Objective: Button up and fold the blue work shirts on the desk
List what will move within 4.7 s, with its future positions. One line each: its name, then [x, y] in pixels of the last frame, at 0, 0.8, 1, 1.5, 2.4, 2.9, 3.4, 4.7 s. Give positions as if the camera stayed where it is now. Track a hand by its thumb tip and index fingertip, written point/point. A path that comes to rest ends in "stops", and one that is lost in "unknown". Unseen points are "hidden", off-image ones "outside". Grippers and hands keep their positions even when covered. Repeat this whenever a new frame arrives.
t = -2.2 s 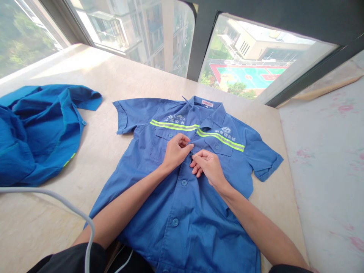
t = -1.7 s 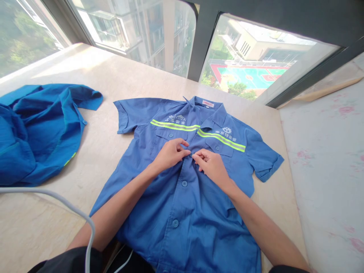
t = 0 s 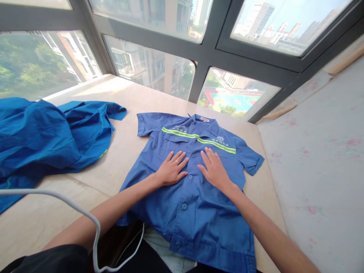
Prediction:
blue work shirt with neon chest stripe: [191, 177] [191, 175] [191, 175] [192, 175] [194, 172] [194, 169] [193, 168] [191, 177]
left hand: [187, 174]/[188, 159] [182, 186]/[183, 168] [172, 187]/[172, 170] [129, 184]/[128, 184] [123, 191]/[115, 199] [130, 209]/[124, 201] [124, 194]/[114, 184] [189, 190]/[185, 169]
right hand: [199, 165]/[201, 152] [194, 137]/[196, 132] stops

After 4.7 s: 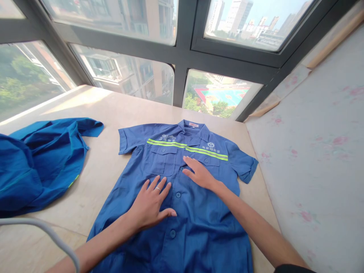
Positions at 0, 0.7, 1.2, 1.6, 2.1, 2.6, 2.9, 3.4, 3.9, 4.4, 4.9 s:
blue work shirt with neon chest stripe: [178, 195] [182, 171] [183, 169] stops
left hand: [175, 212]/[171, 184] [184, 149]/[186, 147] [184, 149]/[184, 148] [185, 148]/[184, 150] [187, 145]/[186, 147] [186, 145]/[187, 146] [186, 145]/[186, 145] [186, 144]/[187, 145] [186, 145]/[188, 146] [186, 146]/[189, 147] [185, 150]/[189, 145]
right hand: [183, 171]/[181, 159] [191, 146]/[185, 142] [193, 147]/[183, 143] [192, 147]/[188, 149] [193, 147]/[190, 148] [189, 145]/[188, 146] [190, 146]/[188, 148] stops

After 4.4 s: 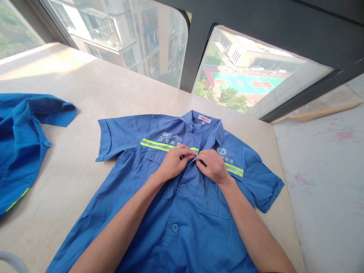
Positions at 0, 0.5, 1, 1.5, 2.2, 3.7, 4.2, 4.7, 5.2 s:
left hand: [193, 155]/[199, 157] [191, 159]/[197, 152] [190, 157]/[195, 154] [191, 157]/[196, 154] [193, 155]/[193, 147] [189, 161]/[195, 157] [189, 161]/[194, 158] [190, 160]/[193, 159] [190, 158]/[191, 156]
right hand: [198, 160]/[195, 160] [198, 159]/[196, 160] [198, 160]/[197, 162] [197, 159]/[197, 161] [197, 158]/[195, 157] [196, 160]/[193, 157] [198, 160]/[192, 158] [198, 158]/[193, 158] [200, 162]/[200, 167]

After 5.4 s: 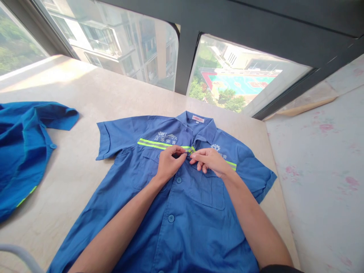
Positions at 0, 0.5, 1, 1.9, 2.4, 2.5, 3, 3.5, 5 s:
blue work shirt with neon chest stripe: [179, 180] [178, 181] [178, 180] [178, 180] [179, 179] [179, 178] [178, 184] [178, 187] [174, 226]
left hand: [185, 154]/[185, 153] [186, 153]/[186, 151] [183, 150]/[183, 154] [184, 151]/[186, 149] [183, 151]/[186, 147] [183, 151]/[186, 147] [163, 166]/[161, 149] [125, 166]/[126, 148] outside
right hand: [191, 157]/[190, 159] [189, 154]/[190, 158] [189, 155]/[190, 158] [189, 150]/[194, 155] [187, 151]/[195, 154] [186, 151]/[195, 153] [198, 170]/[198, 157] [220, 177]/[225, 163] [244, 220]/[251, 224]

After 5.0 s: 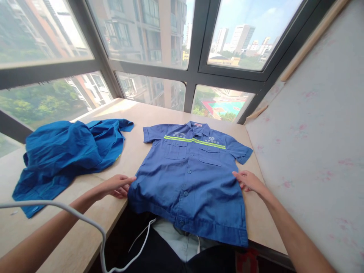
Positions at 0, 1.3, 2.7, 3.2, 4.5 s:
blue work shirt with neon chest stripe: [189, 168] [192, 170] [192, 159] stops
left hand: [139, 179]/[132, 187] [137, 199]/[131, 194] [196, 135]/[196, 135] [189, 133]/[192, 127] [187, 134]/[190, 134]
right hand: [231, 173]/[237, 177] [249, 230]/[256, 225] [202, 131]/[198, 131] [197, 129]/[194, 127] [200, 138]/[195, 130]

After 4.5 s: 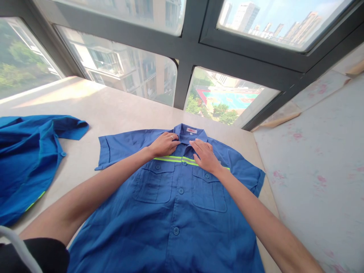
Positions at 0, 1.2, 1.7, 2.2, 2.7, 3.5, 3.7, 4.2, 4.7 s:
blue work shirt with neon chest stripe: [181, 191] [182, 192] [181, 192] [182, 193] [182, 194] [178, 191] [176, 189] [175, 188] [174, 186]
left hand: [176, 146]/[181, 145] [173, 136]/[175, 131] [187, 136]/[182, 126] [185, 151]/[184, 132] [185, 154]/[183, 135] [181, 140]/[179, 128] [181, 139]/[180, 127] unknown
right hand: [196, 155]/[189, 142] [205, 140]/[207, 136] [193, 138]/[197, 132] [192, 144]/[196, 134] [191, 156]/[196, 137] [199, 143]/[205, 135] [198, 143]/[205, 135] [224, 146]/[226, 141] [238, 149]/[239, 146]

